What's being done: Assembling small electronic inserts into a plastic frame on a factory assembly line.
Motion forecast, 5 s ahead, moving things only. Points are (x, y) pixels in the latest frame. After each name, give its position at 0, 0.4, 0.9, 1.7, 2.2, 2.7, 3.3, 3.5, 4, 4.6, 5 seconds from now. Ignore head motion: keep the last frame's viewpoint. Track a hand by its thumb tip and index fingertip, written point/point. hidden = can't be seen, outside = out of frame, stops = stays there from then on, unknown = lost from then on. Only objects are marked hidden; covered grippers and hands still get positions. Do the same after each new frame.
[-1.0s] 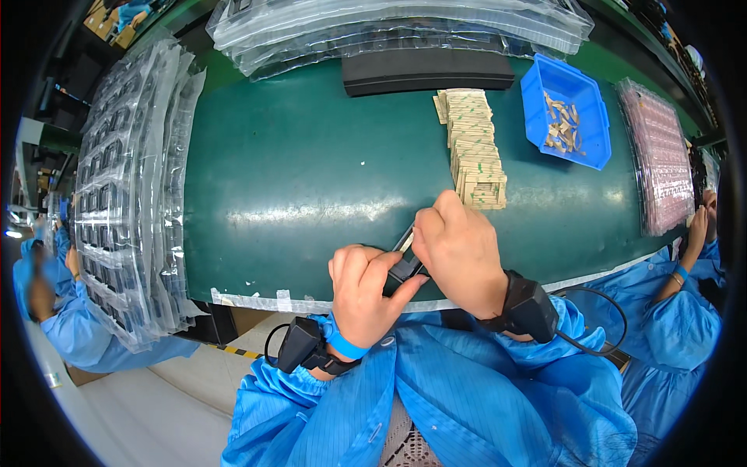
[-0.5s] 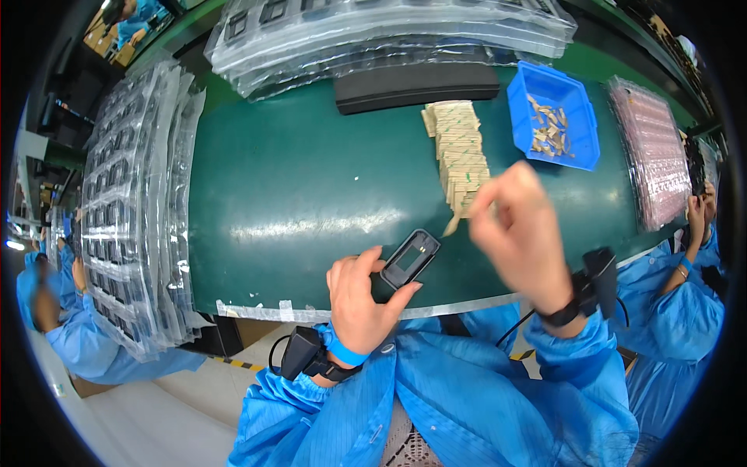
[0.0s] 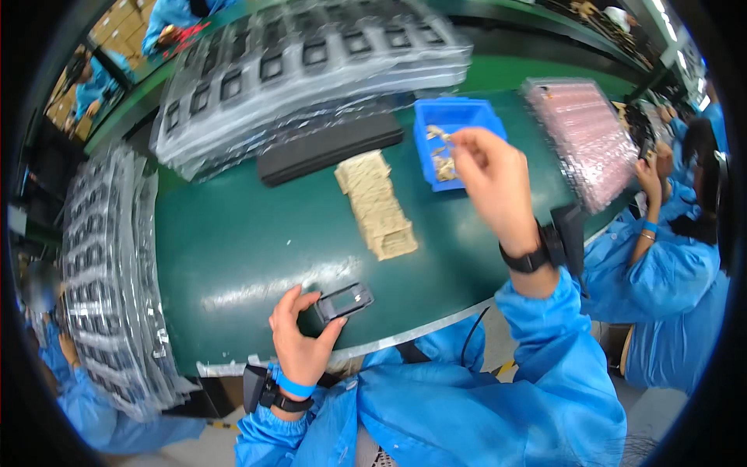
black plastic housing: (344, 302) (347, 298) (349, 300) (338, 298) (207, 79) (197, 77) (185, 75) stops
black plastic housing: hidden hidden hidden hidden hidden hidden hidden (150, 99) (320, 280) (366, 304) (377, 302)
left hand: (333, 321)/(293, 284) (347, 319)/(305, 278) (349, 322)/(308, 282) (345, 317)/(290, 280) (323, 293)/(301, 272) (329, 293)/(319, 279) (330, 293)/(324, 284) (327, 291)/(323, 285) (324, 284)/(338, 280) (356, 298)/(348, 292) (366, 268)/(362, 257)
right hand: (457, 155)/(454, 143) (372, 306)/(342, 299) (374, 293)/(344, 298) (347, 283)/(353, 274) (220, 68)/(225, 75) (210, 76)/(218, 64) (222, 60)/(231, 55) (186, 110)/(200, 106) (338, 309)/(334, 297) (409, 262)/(405, 254) (410, 262)/(397, 250)

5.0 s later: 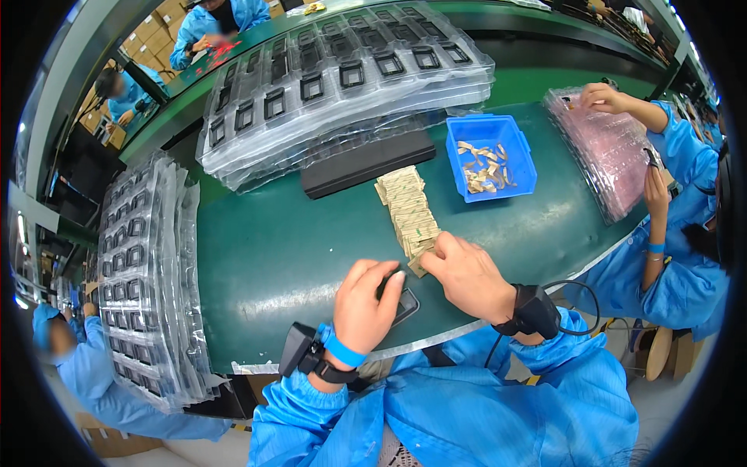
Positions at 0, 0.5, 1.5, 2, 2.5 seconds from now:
rectangular adhesive gasket: (419, 264) (419, 264) (414, 249) (447, 217) (457, 212)
left hand: (398, 277)/(394, 266) (412, 268)/(411, 269) (392, 258)/(402, 260) (423, 244)/(425, 242) (452, 239)/(455, 240)
right hand: (439, 271)/(426, 260) (425, 271)/(431, 262) (484, 165)/(481, 160) (471, 219)/(471, 211) (470, 250)/(474, 230)

